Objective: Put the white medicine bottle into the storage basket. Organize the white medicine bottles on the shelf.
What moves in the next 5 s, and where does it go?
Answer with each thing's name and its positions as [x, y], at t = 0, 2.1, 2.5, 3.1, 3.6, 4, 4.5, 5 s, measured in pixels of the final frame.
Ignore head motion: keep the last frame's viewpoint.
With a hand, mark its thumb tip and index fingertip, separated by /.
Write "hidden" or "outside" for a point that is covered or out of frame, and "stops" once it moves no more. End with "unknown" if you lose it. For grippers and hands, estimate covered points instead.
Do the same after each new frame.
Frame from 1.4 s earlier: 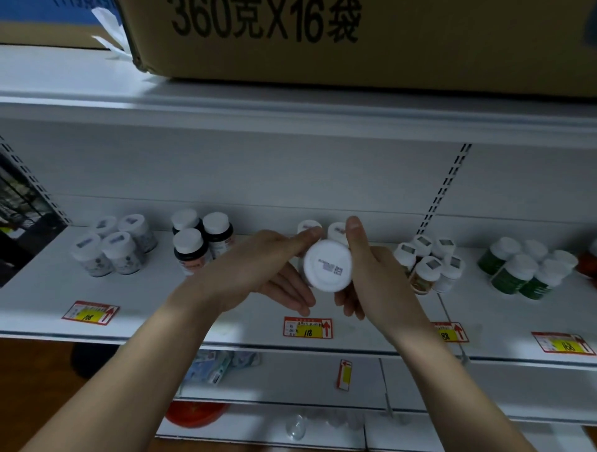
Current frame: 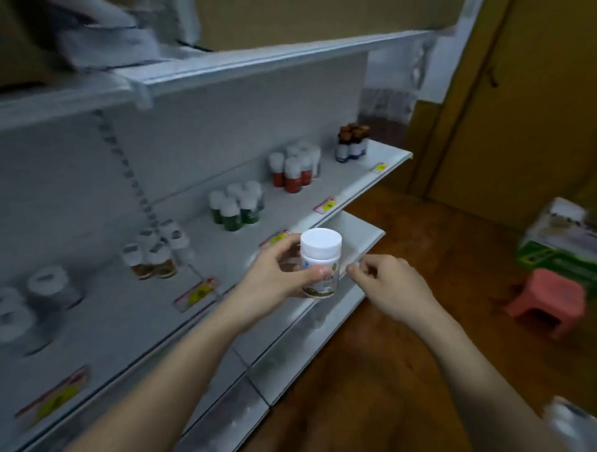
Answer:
wide white medicine bottle: [320, 263] [567, 447] [567, 440] [567, 440] [567, 440] hidden hidden hidden
left hand: [330, 270]/[320, 239] [564, 441]/[576, 447] [584, 421]/[579, 415] outside [572, 191]/[562, 195] [510, 182]/[510, 188] [340, 254]/[336, 258] [219, 306]/[223, 309]
right hand: [348, 264]/[369, 285] outside outside/[593, 444] outside [584, 190]/[589, 200] [532, 178]/[542, 184] [353, 249]/[355, 254] [240, 300]/[259, 301]

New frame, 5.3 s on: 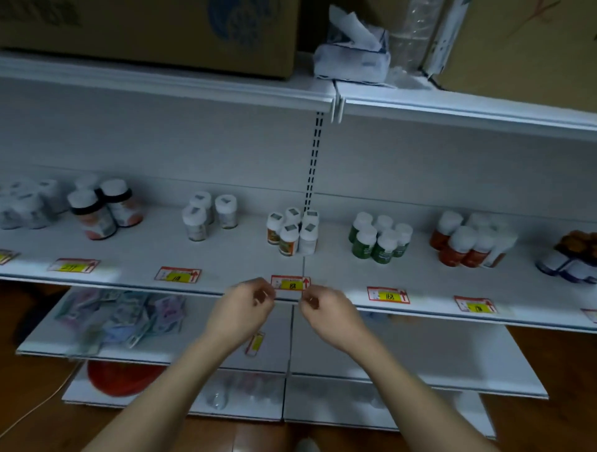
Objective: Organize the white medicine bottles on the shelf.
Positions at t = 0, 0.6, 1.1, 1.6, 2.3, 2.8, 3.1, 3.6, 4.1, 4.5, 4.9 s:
small white bottle with orange label: [274, 228] [274, 228] [275, 226] [260, 230] [261, 227] [268, 220] [270, 214] [272, 206] [269, 204] [271, 213] [272, 221]
left hand: [271, 298]/[275, 301] [267, 231]/[259, 211] [279, 233]/[276, 215] [263, 229]/[261, 211] [257, 214]/[255, 217] [263, 214]/[265, 206] [266, 206]/[267, 210] [262, 195]/[262, 194] [266, 190]/[270, 195] [262, 197]/[267, 204] [267, 204]/[274, 208]
right hand: [302, 302]/[303, 309] [302, 267]/[314, 254] [304, 267]/[314, 261] [311, 272]/[310, 267] [270, 234]/[268, 224] [277, 224]/[274, 211] [277, 221]/[283, 207] [285, 213]/[277, 198] [277, 207]/[284, 194] [281, 224]/[281, 208] [275, 228]/[278, 212]

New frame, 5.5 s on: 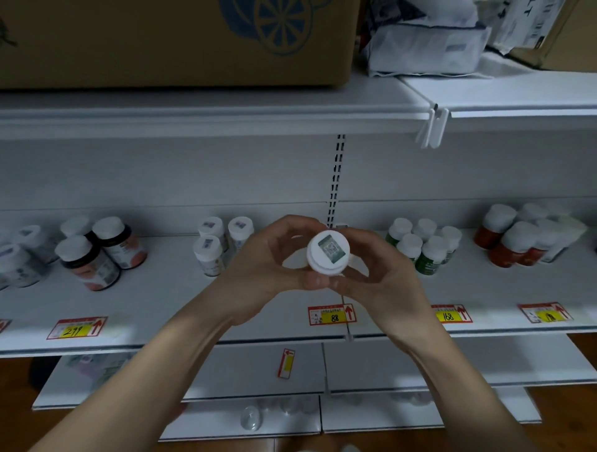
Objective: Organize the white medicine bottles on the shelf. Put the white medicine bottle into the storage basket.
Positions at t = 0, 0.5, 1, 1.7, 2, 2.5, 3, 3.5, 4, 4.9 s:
small white bottle with orange label: [328, 253] [325, 242] [328, 258] [323, 243] [334, 242] [363, 251] [515, 390] outside hidden hidden
left hand: [324, 284]/[324, 236] [316, 255]/[320, 211] [321, 226]/[323, 249] [321, 246]/[314, 210] [337, 247]/[335, 218] [365, 266]/[367, 232] [505, 418]/[531, 380] unknown
right hand: [326, 284]/[330, 237] [328, 259]/[346, 199] [341, 221]/[320, 251] [330, 245]/[335, 208] [338, 253]/[341, 215] [392, 256]/[392, 262] [574, 431]/outside unknown

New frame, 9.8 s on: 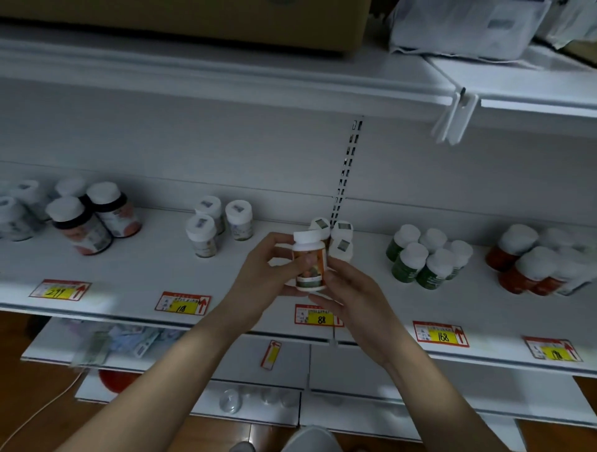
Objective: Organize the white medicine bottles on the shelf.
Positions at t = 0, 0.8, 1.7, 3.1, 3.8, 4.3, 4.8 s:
small white bottle with orange label: [310, 261] [335, 243] [334, 233] [343, 255] [335, 249] [329, 246] [332, 223]
left hand: [313, 256]/[306, 243] [330, 245]/[327, 233] [334, 231]/[335, 227] [340, 284]/[349, 220] [328, 216]/[333, 236] [325, 215]/[332, 226] [325, 243]/[325, 195]
right hand: [324, 273]/[310, 257] [339, 265]/[335, 236] [324, 256]/[346, 229] [337, 279]/[361, 241] [361, 213]/[330, 245] [352, 209]/[323, 231] [337, 242]/[344, 199]

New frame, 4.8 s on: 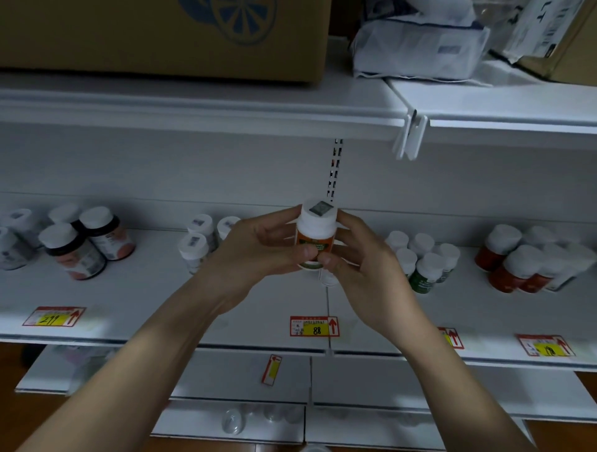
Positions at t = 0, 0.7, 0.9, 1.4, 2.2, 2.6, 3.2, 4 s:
small white bottle with orange label: [316, 235] [301, 256] [299, 266] [309, 266] [309, 267] [309, 267] hidden hidden
small white bottle with orange label: hidden [313, 240] [313, 240] [313, 240] [314, 238] [300, 228] [281, 243] [327, 275]
left hand: [310, 255]/[309, 208] [304, 267]/[296, 241] [305, 276]/[293, 254] [315, 278]/[308, 254] [320, 247]/[315, 236] [298, 223]/[294, 214] [280, 212]/[291, 207] [316, 271]/[318, 260]
right hand: [322, 253]/[325, 212] [325, 272]/[326, 249] [347, 277]/[347, 267] [342, 287]/[354, 272] [344, 289]/[355, 270] [348, 288]/[352, 270] [301, 258]/[291, 247] [331, 290]/[323, 264]

